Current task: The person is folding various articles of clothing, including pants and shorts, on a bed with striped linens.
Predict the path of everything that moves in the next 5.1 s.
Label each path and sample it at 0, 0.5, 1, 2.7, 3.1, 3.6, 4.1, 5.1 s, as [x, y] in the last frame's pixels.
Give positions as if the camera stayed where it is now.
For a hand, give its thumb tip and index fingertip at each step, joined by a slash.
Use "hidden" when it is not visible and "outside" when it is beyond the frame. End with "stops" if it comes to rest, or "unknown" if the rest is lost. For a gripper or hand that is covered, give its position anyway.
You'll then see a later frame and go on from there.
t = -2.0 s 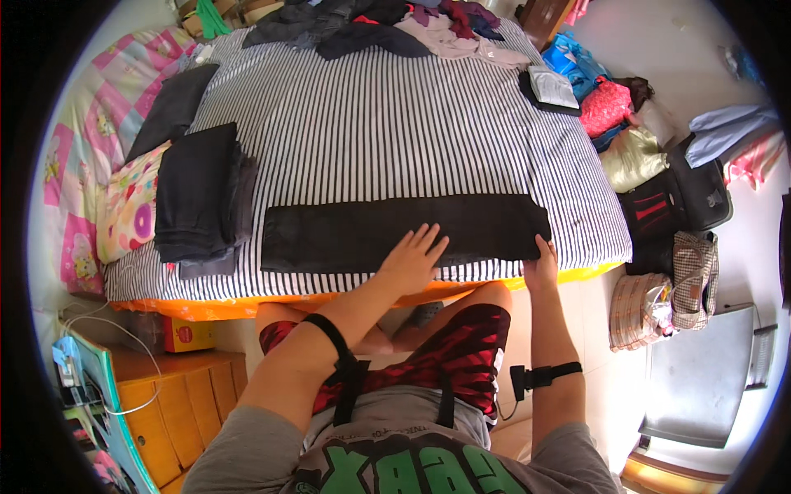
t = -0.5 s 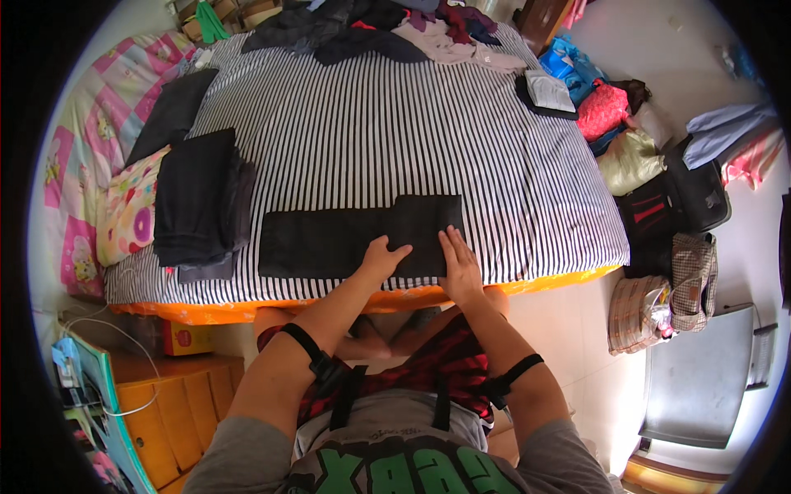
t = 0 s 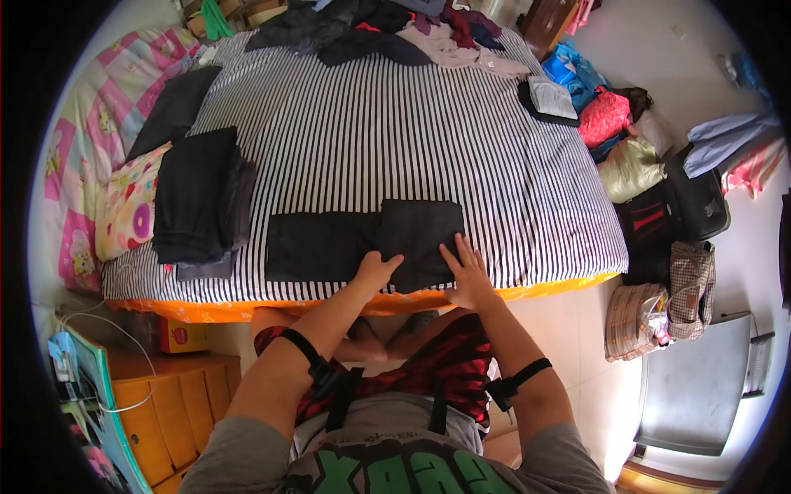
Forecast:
black pants: [373, 246] [369, 243] [364, 246] [412, 243] [417, 244] [393, 233] [390, 243] [396, 233]
left hand: [399, 260]/[388, 264] [389, 250]/[381, 250] [301, 253]/[297, 246] [384, 244]/[378, 223] [386, 245]/[370, 220] [335, 221]/[360, 230] [350, 238]/[332, 233] [370, 241]/[368, 240]

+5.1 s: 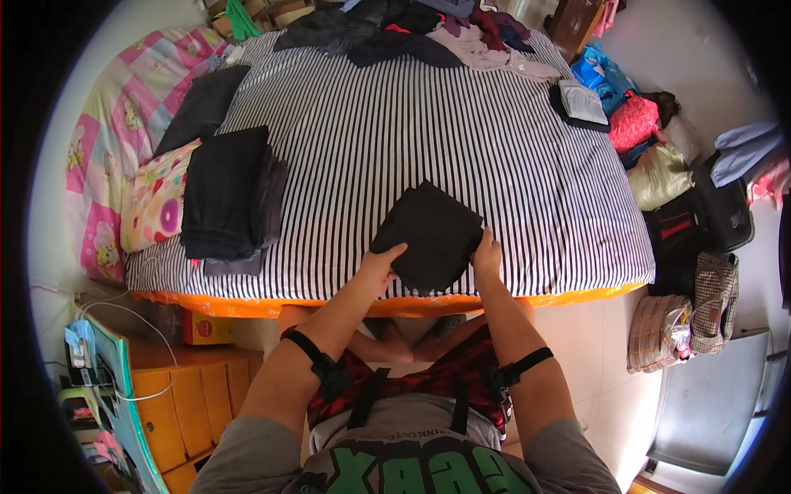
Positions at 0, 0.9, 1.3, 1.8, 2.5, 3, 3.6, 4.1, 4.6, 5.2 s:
black pants: [428, 236] [261, 141] [214, 171] [208, 175] stops
left hand: [402, 244]/[400, 242] [252, 200]/[242, 171] [196, 213]/[191, 216] [258, 188]/[242, 167] [355, 184]/[353, 166] [351, 149]/[346, 137] [354, 158]/[347, 149] [356, 164]/[349, 155] [356, 163]/[350, 153] [353, 161]/[346, 147]
right hand: [482, 231]/[478, 239] [451, 265]/[462, 251] [448, 268]/[462, 250] [446, 268]/[462, 251] [464, 210]/[474, 181] [462, 211]/[466, 176] [432, 29]/[435, 9] [428, 31]/[402, 11] [421, 33]/[417, 28] [433, 38]/[429, 32]

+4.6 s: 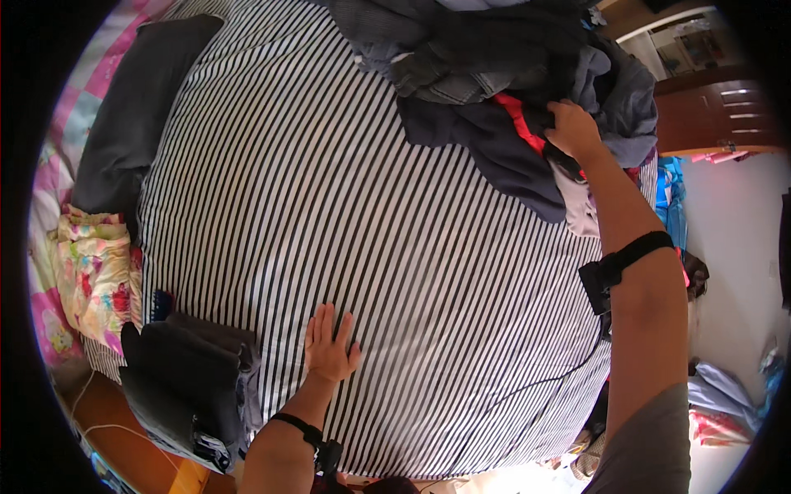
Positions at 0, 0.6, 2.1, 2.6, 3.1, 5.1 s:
black jacket: [494, 37] [529, 123] [431, 307] stops
pile of dark, red and blue clothes: [525, 114] [585, 253] [517, 448] outside outside outside
left hand: [354, 344]/[347, 315] [350, 338]/[343, 309] [300, 428]/[301, 418] [286, 456]/[285, 449] [283, 491]/[281, 489] [313, 451]/[312, 428]
right hand: [552, 130]/[549, 109] [574, 250]/[578, 229] [503, 430]/[520, 415] [496, 438]/[511, 429] [477, 475]/[486, 466] [496, 452]/[497, 449]

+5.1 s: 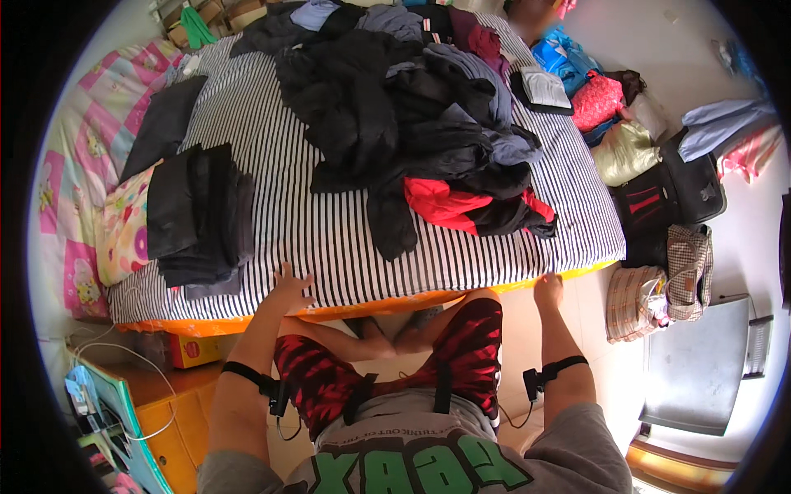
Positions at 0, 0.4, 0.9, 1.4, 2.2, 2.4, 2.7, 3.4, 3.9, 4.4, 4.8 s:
black jacket: [356, 117] [356, 117] [405, 113] [454, 77] [431, 125] [417, 139] [407, 155] [353, 192] [333, 211] [313, 221] [319, 221]
pile of dark, red and blue clothes: [463, 148] [463, 148] [463, 148] [463, 148] [463, 148] [463, 148] [463, 148] [463, 148] [463, 148] [447, 113] [458, 102]
right hand: [543, 279]/[543, 278] [444, 179]/[451, 135] [513, 128]/[512, 130] [582, 54]/[591, 47] [371, 227]/[376, 220] [358, 287]/[364, 282] [329, 320]/[334, 314] [459, 200]/[466, 188] [417, 228]/[414, 223] [446, 182]/[439, 171] [544, 138]/[545, 140]

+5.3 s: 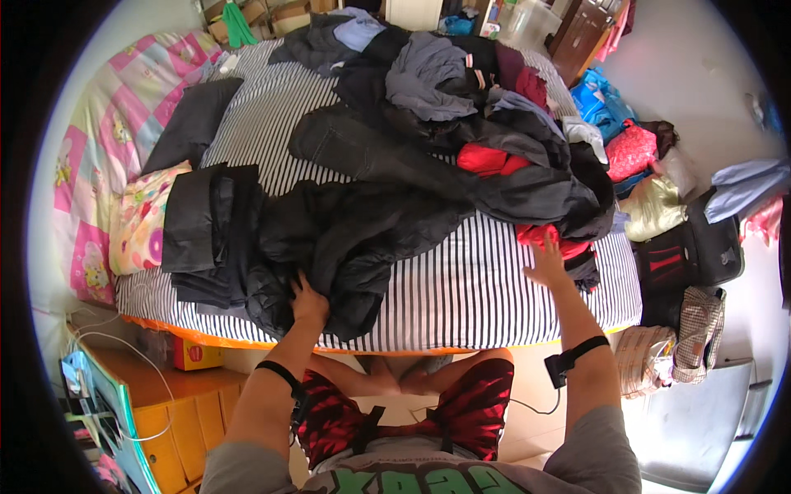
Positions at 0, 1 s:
black jacket: [340, 245] [375, 304]
left hand: [318, 298]/[302, 271] [259, 294]/[234, 245]
right hand: [526, 271]/[531, 240] [536, 286]/[532, 260]

